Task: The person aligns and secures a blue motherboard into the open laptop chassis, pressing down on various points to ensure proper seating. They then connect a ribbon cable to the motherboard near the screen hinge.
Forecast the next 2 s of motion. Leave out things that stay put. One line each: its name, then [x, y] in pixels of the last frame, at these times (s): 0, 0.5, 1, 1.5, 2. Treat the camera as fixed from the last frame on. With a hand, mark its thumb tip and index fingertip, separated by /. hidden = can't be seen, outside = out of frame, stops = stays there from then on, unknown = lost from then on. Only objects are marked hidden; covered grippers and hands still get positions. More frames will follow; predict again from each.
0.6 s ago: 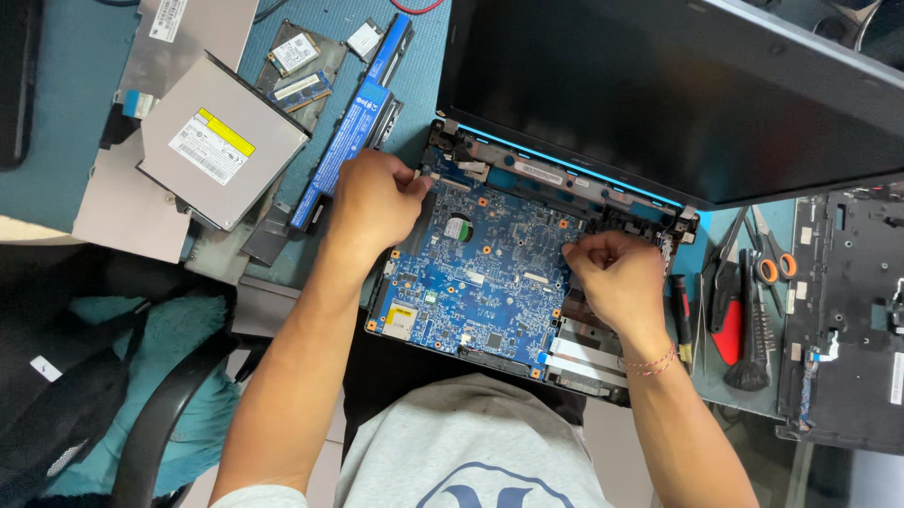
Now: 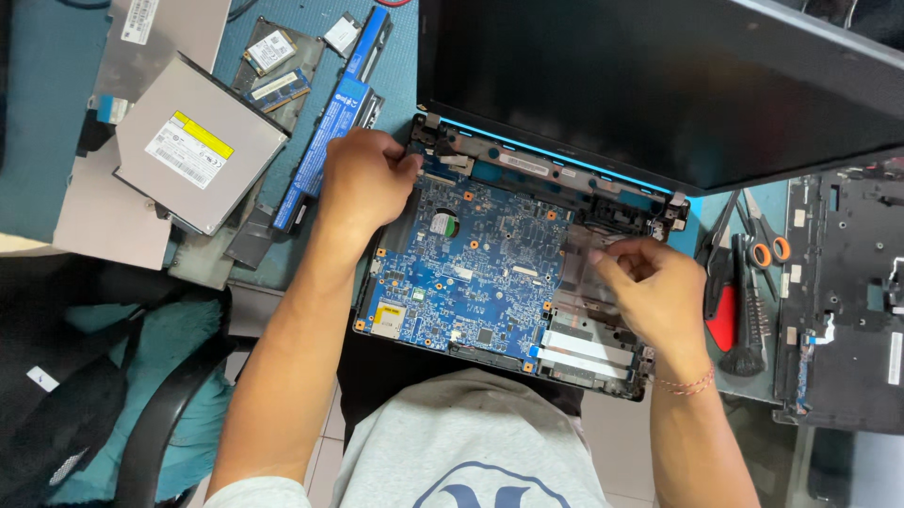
left hand: [416, 162]/[402, 155] [418, 157]/[401, 166] [412, 208]/[401, 179] [405, 268]/[379, 225] [404, 268]/[381, 222]
right hand: [598, 259]/[611, 256] [616, 253]/[629, 240] [589, 266]/[594, 250] [561, 274]/[560, 276] [562, 276]/[560, 277]

